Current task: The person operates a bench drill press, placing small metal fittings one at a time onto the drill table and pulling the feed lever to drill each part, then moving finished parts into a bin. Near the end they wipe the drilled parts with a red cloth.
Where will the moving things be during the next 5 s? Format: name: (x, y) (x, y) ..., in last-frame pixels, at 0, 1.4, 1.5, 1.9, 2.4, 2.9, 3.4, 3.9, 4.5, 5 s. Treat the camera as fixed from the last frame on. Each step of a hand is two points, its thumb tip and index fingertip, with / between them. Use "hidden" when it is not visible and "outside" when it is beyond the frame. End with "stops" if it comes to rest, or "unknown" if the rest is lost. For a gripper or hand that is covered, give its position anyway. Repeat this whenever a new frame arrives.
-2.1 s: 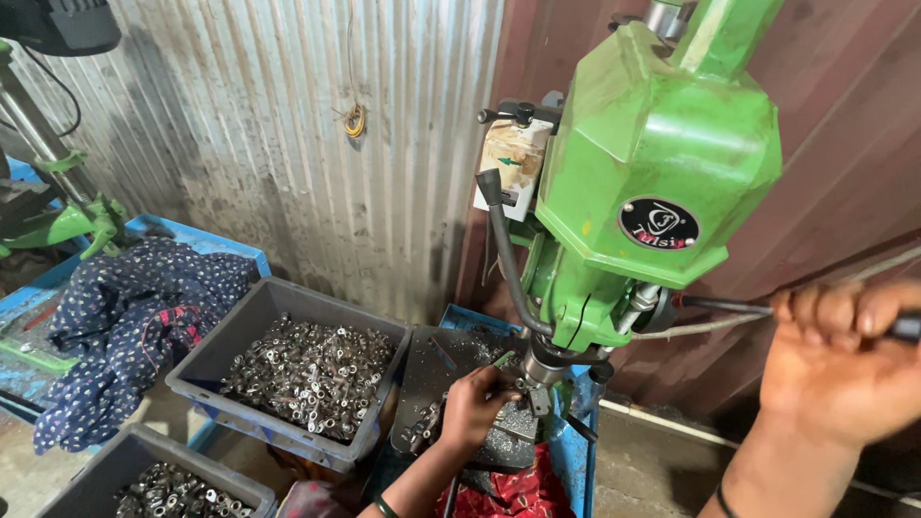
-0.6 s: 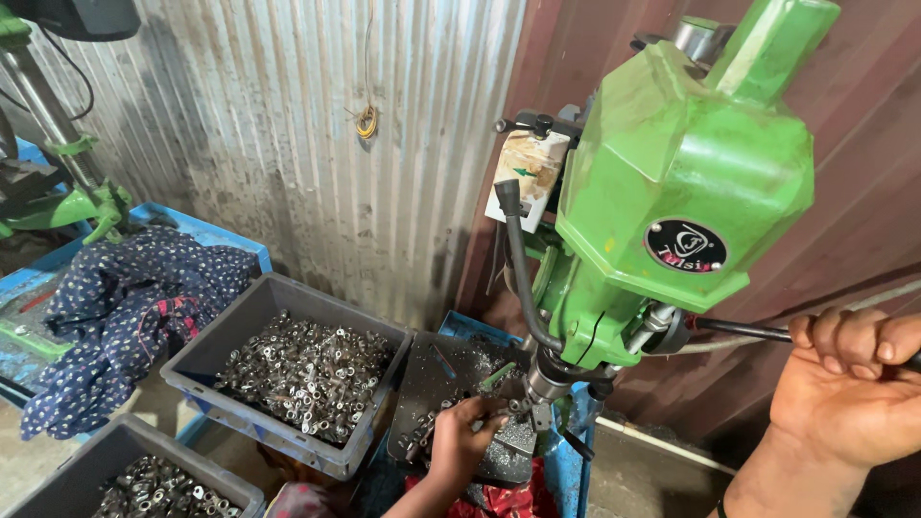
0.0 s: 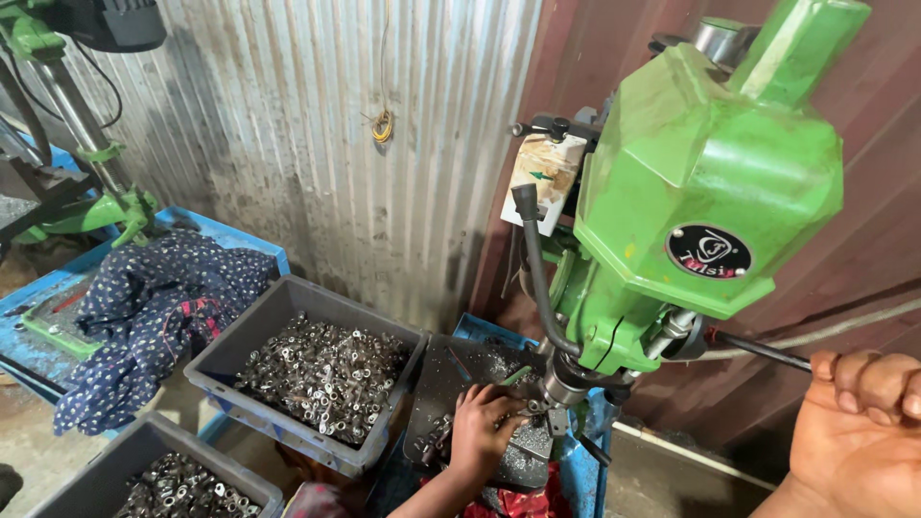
black drill press feed lever: (799, 363) (817, 295) (820, 330) (771, 412) (803, 281) (811, 295) (807, 296) (803, 298) (760, 426) (801, 333)
small metal fitting: (534, 409) (534, 397) (534, 398) (524, 391) hidden hidden hidden hidden hidden hidden
small metal fitting: hidden hidden hidden hidden hidden hidden hidden (531, 403) (525, 400) (494, 375)
left hand: (524, 421)/(522, 405) (516, 402)/(519, 384) (522, 410)/(527, 388) (512, 395)/(515, 378) (446, 361)/(440, 338) (462, 411)/(462, 399) (459, 424)/(450, 416) (524, 407)/(519, 398) (527, 405)/(508, 370) (500, 377)/(493, 371)
right hand: outside/(880, 441) outside/(919, 317) outside/(920, 375) (900, 501)/(857, 490) (913, 239)/(904, 276) (911, 257)/(906, 303) (919, 259)/(907, 298) outside/(910, 300) (830, 499)/outside outside/(899, 373)

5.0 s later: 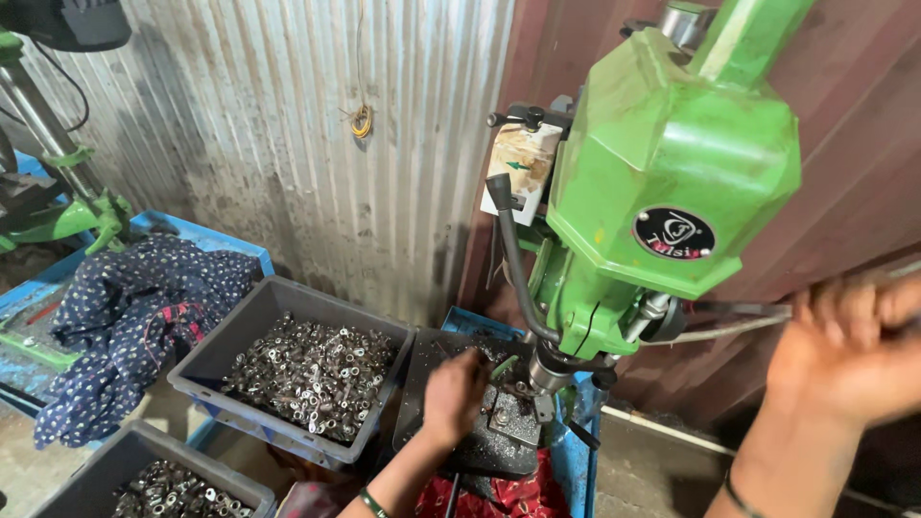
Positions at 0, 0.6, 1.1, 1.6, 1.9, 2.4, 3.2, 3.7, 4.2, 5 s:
black drill press feed lever: (777, 311) (774, 281) (753, 394) (760, 401) (788, 282) (792, 286) (789, 285) (748, 397) (752, 399) (784, 310)
small metal fitting: (484, 367) (520, 392) (520, 388) (522, 388) hidden hidden hidden hidden hidden hidden
left hand: (489, 368)/(483, 363) (508, 394)/(508, 384) (511, 395)/(514, 382) (512, 396)/(516, 387) (482, 379)/(493, 366) (453, 416)/(470, 406) (521, 396)/(519, 377) (518, 398)/(515, 380) (517, 405)/(516, 387) (511, 405)/(513, 392)
right hand: outside/(869, 345) outside/(872, 289) (875, 460)/(832, 472) (862, 477)/(832, 478) (893, 276)/(874, 313) (885, 262)/(879, 305) outside/(894, 289) (878, 459)/(836, 467) (826, 471)/(822, 484) outside/(881, 350)

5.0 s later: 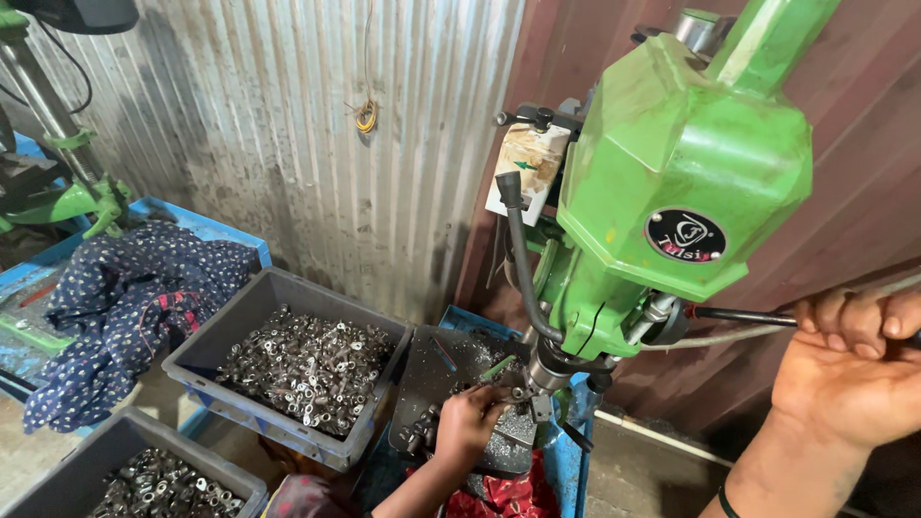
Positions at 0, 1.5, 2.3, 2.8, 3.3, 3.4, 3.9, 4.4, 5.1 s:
black drill press feed lever: (780, 319) (783, 304) (776, 309) (769, 324) (736, 402) (736, 402) (777, 303) (774, 306) (743, 400)
left hand: (505, 405)/(508, 392) (458, 387)/(469, 371) (518, 396)/(515, 374) (522, 401)/(513, 384) (515, 403)/(505, 384) (511, 406)/(508, 386) (511, 383)/(505, 385) (506, 405)/(500, 389) (509, 392)/(507, 382)
right hand: outside/(874, 362) (875, 309)/(866, 349) outside/(871, 337) outside/(856, 379) (819, 475)/(801, 487) (822, 481)/(805, 485) outside/(871, 325) outside/(869, 330) (821, 467)/(807, 482)

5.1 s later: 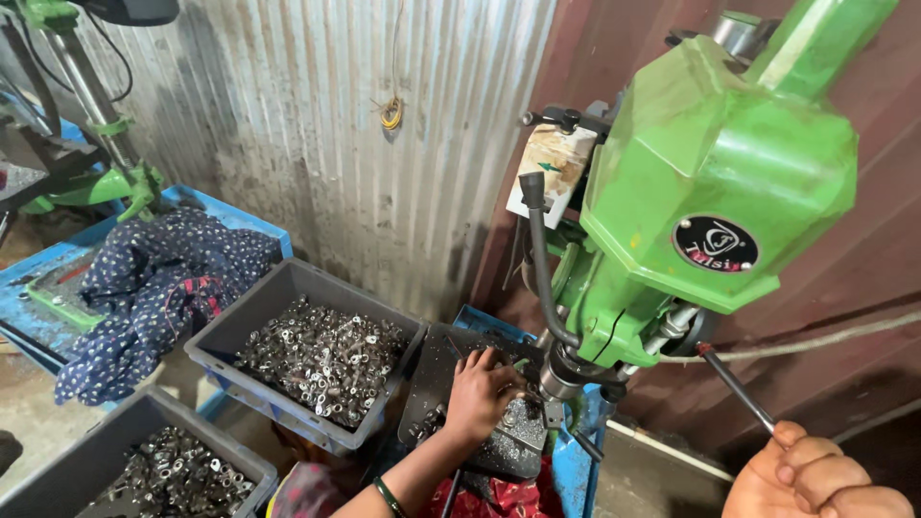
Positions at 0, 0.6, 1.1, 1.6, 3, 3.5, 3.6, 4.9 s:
black drill press feed lever: (764, 419) (813, 337) (816, 326) (806, 327) (812, 319) (808, 319) (810, 321) (771, 424)
left hand: (520, 395)/(519, 385) (505, 383)/(504, 376) (467, 426)/(463, 417) (529, 404)/(522, 384) (522, 388)/(510, 402) (521, 403)/(520, 388) stops
right hand: (845, 495)/(829, 509) outside/(900, 399) (914, 341)/(901, 373) outside/(916, 360) outside/(910, 356) outside/(911, 345) outside/(912, 347) (826, 487)/(827, 511)

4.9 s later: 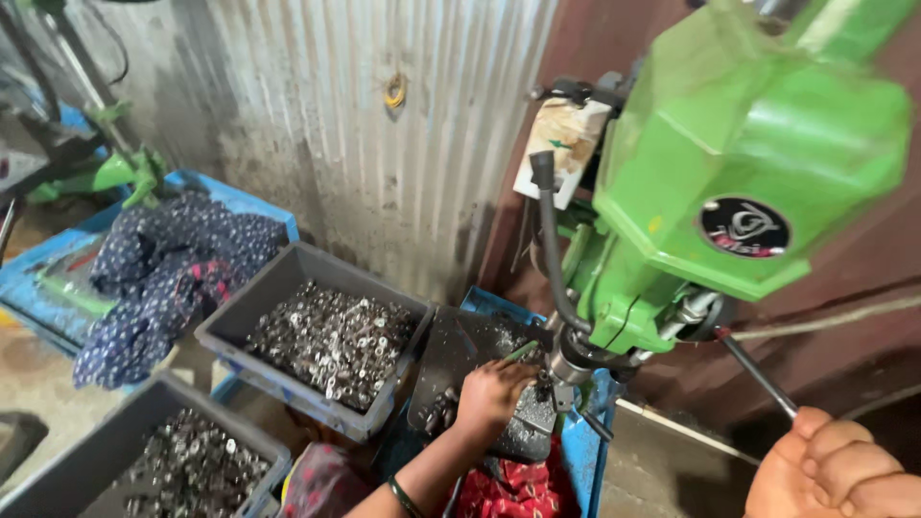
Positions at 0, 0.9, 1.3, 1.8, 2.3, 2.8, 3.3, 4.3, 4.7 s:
black drill press feed lever: (786, 404) (838, 319) (836, 320) (835, 321) (829, 322) (816, 347) (779, 402) (824, 322) (778, 406)
left hand: (529, 383)/(535, 372) (448, 347)/(442, 305) (451, 428)/(451, 390) (471, 380)/(477, 367) (537, 387)/(531, 366) (543, 390)/(534, 372) (538, 390)/(528, 368) (529, 387)/(526, 372) (530, 377)/(530, 368)
right hand: (841, 468)/(840, 490) outside unknown

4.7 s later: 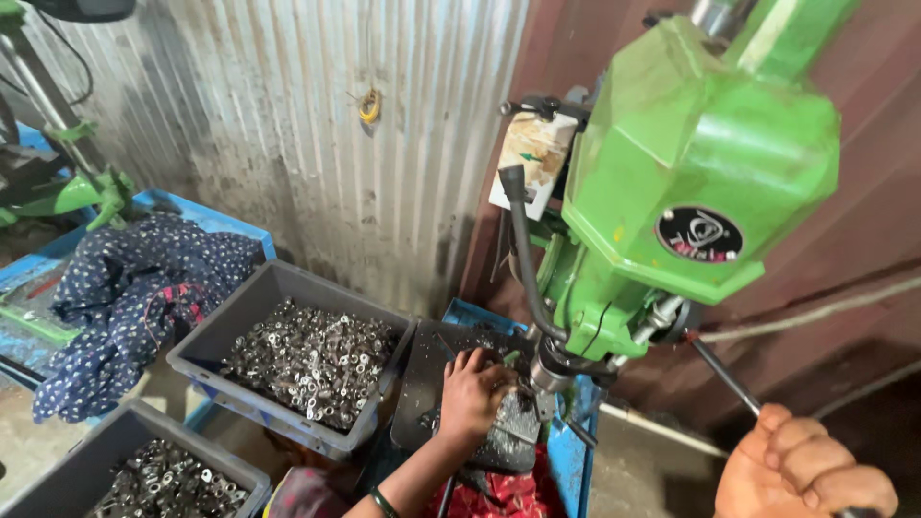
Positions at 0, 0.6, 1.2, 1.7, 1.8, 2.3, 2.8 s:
black drill press feed lever: (751, 404) (800, 315) (795, 311) (787, 311) (788, 311) (789, 309) (749, 382)
left hand: (514, 388)/(514, 378) (489, 369)/(484, 354) (468, 407)/(475, 395) (528, 384)/(521, 361) (529, 386)/(519, 367) (522, 393)/(514, 376) (523, 392)/(514, 375)
right hand: (830, 480)/(821, 495) outside/(892, 367) (900, 316)/(886, 352) outside/(889, 352) outside/(887, 352) outside/(885, 353) (901, 459)/(827, 460)

